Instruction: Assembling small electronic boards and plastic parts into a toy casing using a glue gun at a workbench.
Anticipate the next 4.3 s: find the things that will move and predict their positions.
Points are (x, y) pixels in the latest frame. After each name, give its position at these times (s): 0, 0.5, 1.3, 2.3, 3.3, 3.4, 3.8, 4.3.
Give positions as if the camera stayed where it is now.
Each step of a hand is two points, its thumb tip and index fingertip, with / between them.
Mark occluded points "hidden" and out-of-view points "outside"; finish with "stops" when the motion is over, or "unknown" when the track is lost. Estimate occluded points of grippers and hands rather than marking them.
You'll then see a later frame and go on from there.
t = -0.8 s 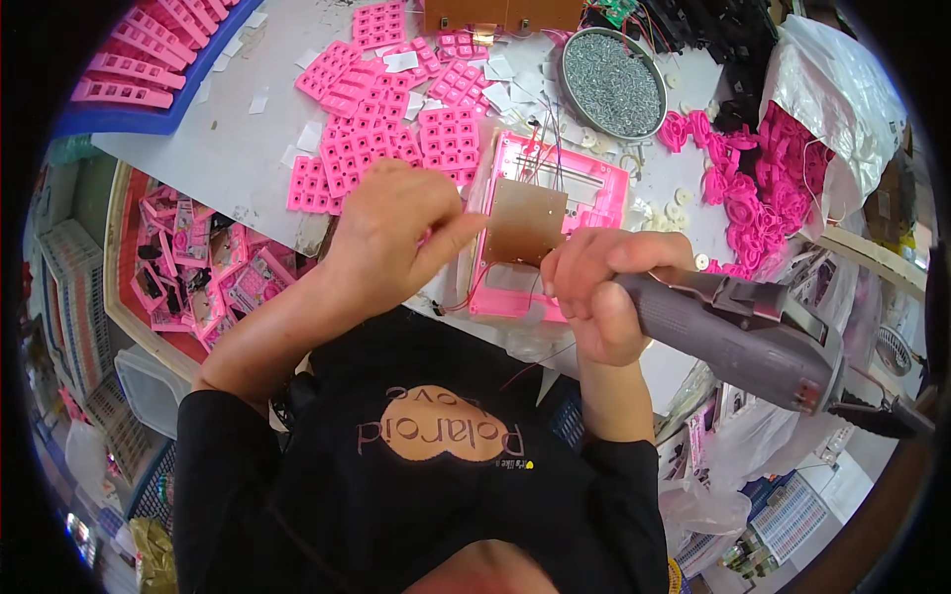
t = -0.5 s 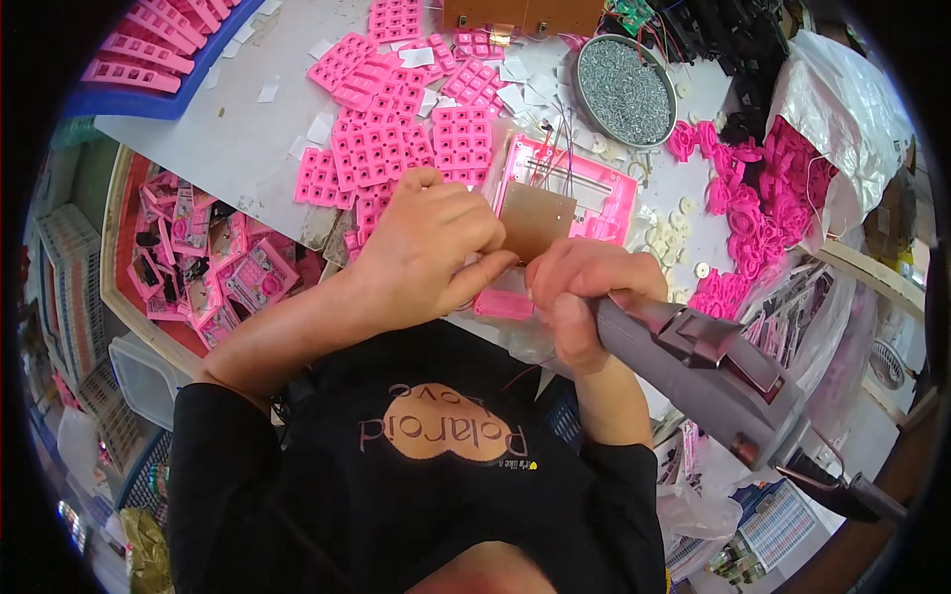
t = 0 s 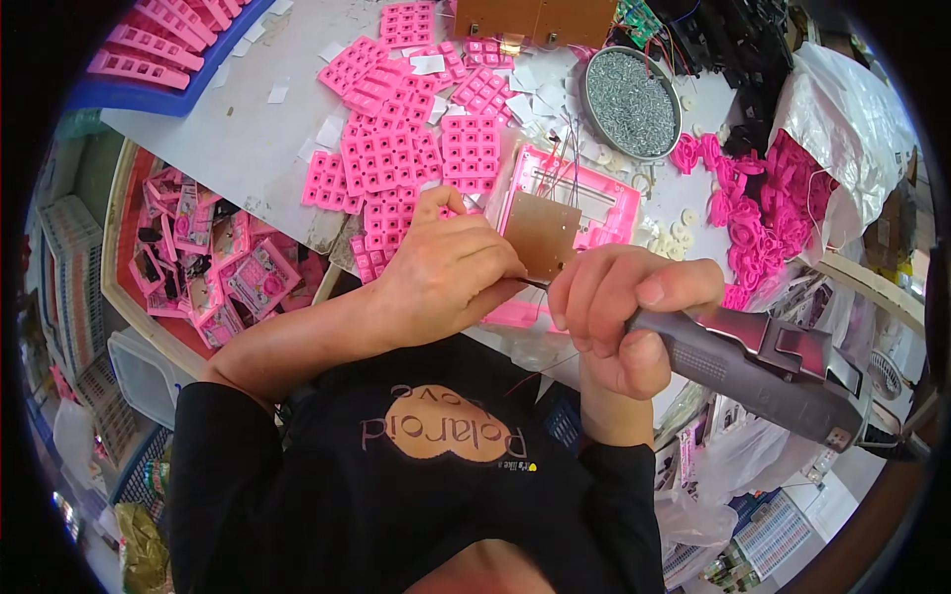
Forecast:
grey electric screwdriver: (743, 368) (749, 329) (796, 235) (868, 267) stops
left hand: (506, 280)/(513, 273) (507, 273)/(519, 217) (523, 335)/(546, 322) (517, 286)/(512, 280) (501, 284)/(507, 272) (509, 284)/(512, 273) (507, 287)/(503, 283) (514, 281)/(506, 283)
right hand: (635, 355)/(653, 279) (624, 278)/(643, 212) (675, 214)/(712, 135) (541, 281)/(547, 268) (541, 281)/(546, 262) (541, 280)/(546, 263) (538, 281)/(547, 266) (536, 288)/(551, 271)

